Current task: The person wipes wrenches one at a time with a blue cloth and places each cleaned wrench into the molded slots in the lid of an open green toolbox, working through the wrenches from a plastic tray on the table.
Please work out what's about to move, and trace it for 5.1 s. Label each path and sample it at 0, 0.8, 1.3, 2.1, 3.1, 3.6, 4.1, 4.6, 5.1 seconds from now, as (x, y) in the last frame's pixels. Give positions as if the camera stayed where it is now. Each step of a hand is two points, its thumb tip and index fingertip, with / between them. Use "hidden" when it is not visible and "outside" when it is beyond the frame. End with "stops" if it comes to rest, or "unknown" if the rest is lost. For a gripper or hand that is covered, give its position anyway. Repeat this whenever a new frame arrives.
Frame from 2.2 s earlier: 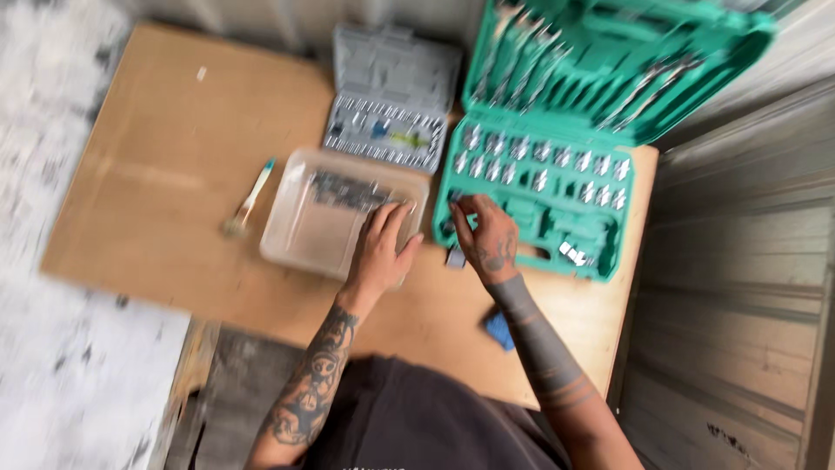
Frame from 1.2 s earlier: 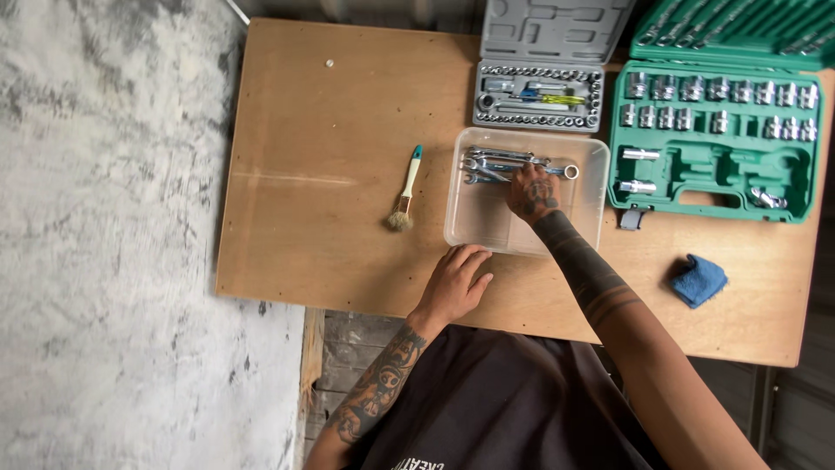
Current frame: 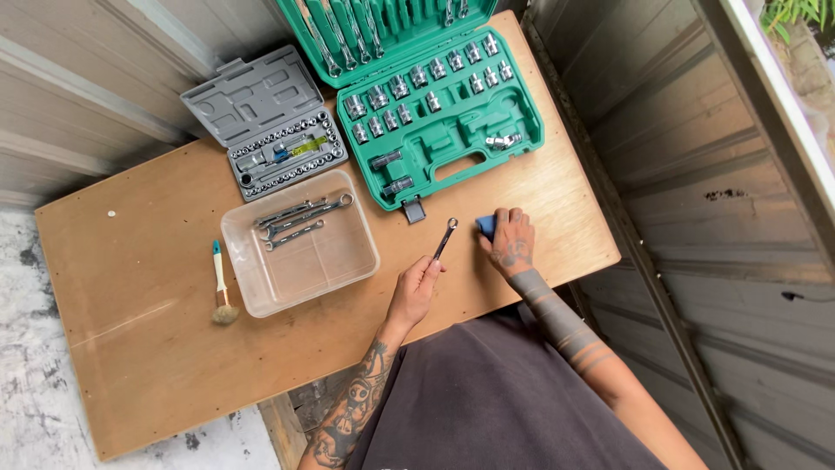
blue cloth: (487, 227) (492, 216) (505, 193) (509, 207) (529, 188) (532, 202) (538, 237) (537, 250) (500, 244)
steel combination wrench: (444, 243) (439, 197) (477, 201) (496, 196) (503, 192) (499, 194) (492, 228) (487, 217) (488, 191)
left hand: (439, 259)/(443, 268) (443, 216)/(449, 218) (468, 227)/(472, 234) (483, 217)/(487, 225) (488, 210)/(496, 213) (477, 212)/(482, 215) (463, 236)/(467, 241) (477, 209)/(475, 185) (504, 181)/(498, 134)
right hand: (471, 230)/(492, 200) (485, 201)/(482, 190) (496, 173)/(490, 167) (513, 178)/(507, 179) (514, 163)/(507, 182) (523, 175)/(517, 189) (515, 214)/(514, 205) (511, 237)/(516, 239) (482, 217)/(470, 221)

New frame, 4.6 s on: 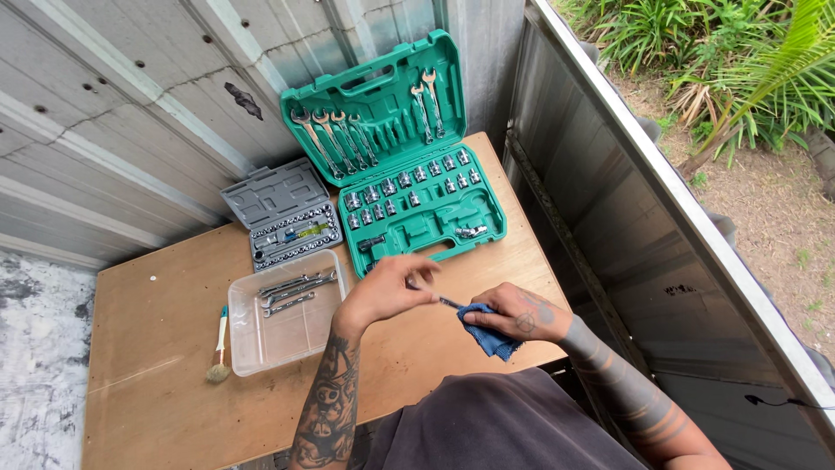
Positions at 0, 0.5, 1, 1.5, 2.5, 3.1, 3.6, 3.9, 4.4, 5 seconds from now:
blue cloth: (489, 334) (456, 327) (502, 258) (489, 277) (472, 259) (465, 267) (477, 282) (506, 244) (470, 320) (452, 289)
steel combination wrench: (445, 300) (443, 277) (477, 287) (465, 287) (452, 282) (454, 273) (450, 271) (426, 273) (412, 289) (447, 259)
left hand: (435, 293)/(437, 272) (453, 269)/(449, 231) (466, 312)/(472, 324) (456, 306)/(463, 323) (445, 304)/(453, 320) (449, 292)/(456, 309) (428, 288)/(428, 303) (405, 291)/(405, 305) (396, 272)/(398, 271) (420, 278)/(441, 260)
right hand: (466, 320)/(476, 323) (442, 301)/(435, 304) (495, 240)/(490, 248) (486, 248)/(486, 254) (459, 232)/(454, 247) (462, 238)/(461, 248) (470, 246)/(472, 250) (498, 222)/(497, 223) (448, 309)/(448, 308) (444, 270)/(438, 275)

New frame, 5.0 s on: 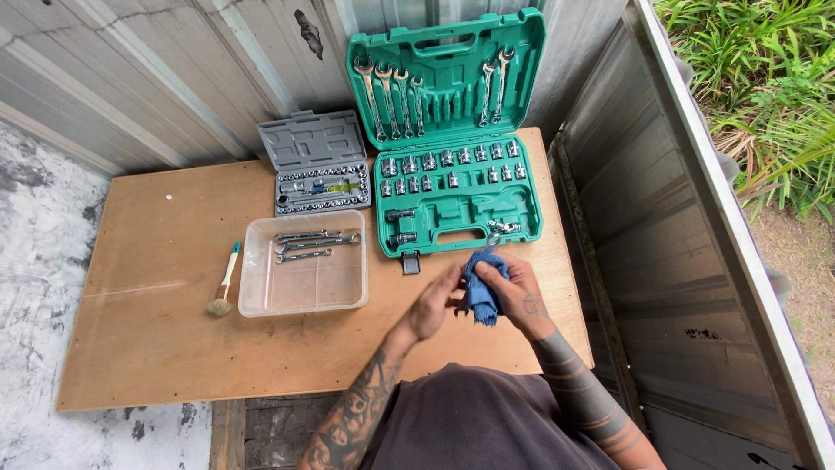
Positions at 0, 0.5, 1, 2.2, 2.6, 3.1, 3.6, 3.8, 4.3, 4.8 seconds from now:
blue cloth: (483, 287) (517, 273) (509, 281) (503, 260) (509, 270) (485, 289) (468, 328) (469, 343) (469, 374) (485, 338)
steel combination wrench: (485, 256) (484, 283) (479, 287) (475, 272) (480, 281) (488, 250) (449, 274) (434, 269) (445, 292) (477, 272)
left hand: (455, 269)/(478, 255) (466, 305)/(491, 307) (463, 304)/(460, 312) (457, 290)/(469, 292) (459, 299)/(468, 317) (456, 286)/(470, 294) (449, 240)/(455, 235) (421, 230)/(425, 222) (429, 247)/(453, 247) (464, 274)/(485, 268)
right hand: (480, 267)/(471, 269) (514, 251)/(506, 255) (503, 254)/(498, 263) (501, 232)/(488, 239) (521, 234)/(496, 255) (482, 261)/(474, 276) (454, 297)/(456, 315) (449, 315)/(448, 315) (454, 330)/(442, 347) (481, 282)/(468, 294)

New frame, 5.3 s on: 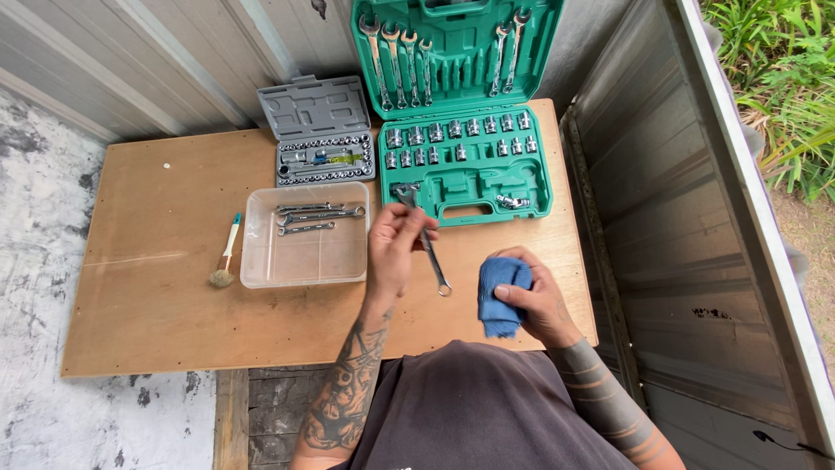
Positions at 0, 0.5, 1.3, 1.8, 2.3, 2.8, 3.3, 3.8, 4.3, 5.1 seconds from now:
blue cloth: (502, 296) (476, 288) (539, 261) (515, 252) (460, 248) (405, 292) (363, 307) (373, 342) (410, 346) (481, 271)
steel combination wrench: (427, 245) (470, 251) (507, 269) (476, 260) (452, 243) (400, 242) (310, 241) (329, 269) (376, 281) (460, 211)
left hand: (420, 214)/(423, 218) (470, 256)/(474, 254) (484, 289)/(504, 286) (449, 281)/(457, 268) (443, 287)/(452, 283) (373, 247)/(386, 227) (295, 216)/(307, 209) (323, 245)/(343, 222) (377, 260)/(386, 239) (461, 199)/(452, 190)
right hand: (491, 291)/(485, 267) (471, 270)/(470, 248) (541, 233)/(533, 212) (532, 222)/(519, 219) (462, 224)/(452, 236) (400, 266)/(400, 280) (361, 284)/(356, 281) (373, 311)/(372, 327) (408, 316)/(405, 326) (479, 250)/(469, 240)

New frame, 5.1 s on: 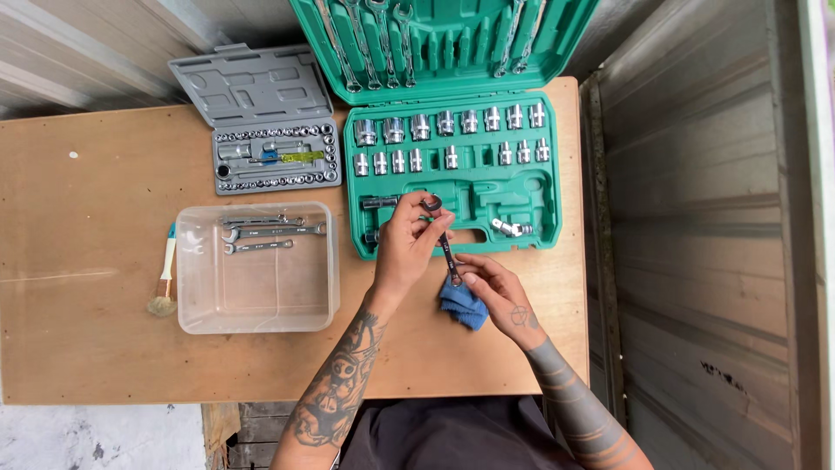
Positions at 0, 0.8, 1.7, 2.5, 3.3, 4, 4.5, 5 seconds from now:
steel combination wrench: (444, 243) (435, 105) (429, 54) (429, 50) (426, 36) stops
left hand: (447, 217)/(436, 201) (444, 111)/(431, 101) (432, 86)/(421, 94) (435, 66)/(424, 87) (419, 81)/(410, 103) (298, 285)/(290, 277) (291, 307)/(289, 298) (293, 288)/(301, 285)
right hand: (467, 276)/(456, 258) (446, 152)/(449, 140) (431, 80)/(436, 76) (442, 27)/outside (450, 46)/outside (309, 256)/(301, 248) (265, 225)/(267, 217) (276, 253)/(286, 248)

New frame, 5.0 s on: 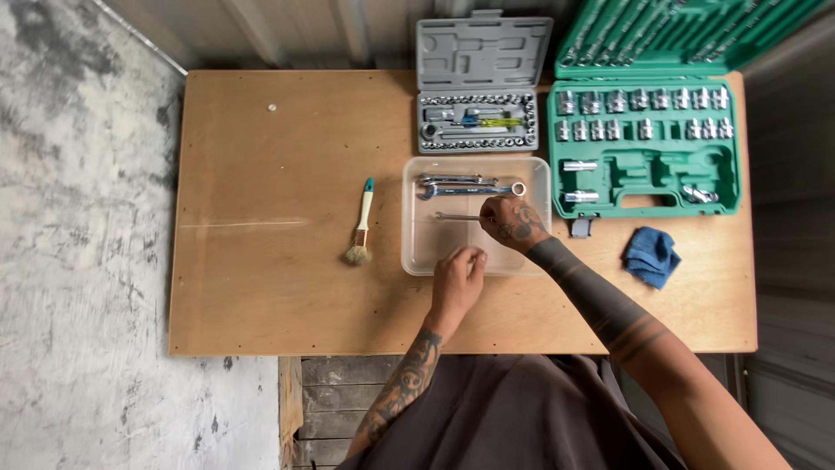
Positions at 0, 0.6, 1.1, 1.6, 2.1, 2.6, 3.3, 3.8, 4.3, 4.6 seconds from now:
blue cloth: (650, 257) (650, 257) (652, 248) (740, 245) (820, 235) (793, 238) (814, 224) (806, 254) (801, 239) (791, 230)
small steel combination wrench: (461, 217) (599, 214) (640, 232) (714, 256) (788, 254) (770, 258) (778, 254) (782, 258) (786, 262) (772, 257)
left hand: (489, 246)/(487, 246) (616, 223)/(626, 229) (642, 244)/(648, 252) (692, 263)/(692, 257) (750, 259)/(755, 261) (741, 260)/(732, 266) (744, 265)/(737, 267) (764, 270)/(740, 268) (763, 264)/(747, 267) (753, 263)/(738, 270)
right hand: (472, 213)/(476, 210) (615, 242)/(601, 235) (630, 256)/(645, 215) (735, 258)/(764, 231) outside/(822, 218) (787, 244)/(789, 221) (793, 238)/(803, 219) (804, 250)/(818, 250) (785, 245)/(795, 230) (772, 239)/(780, 226)

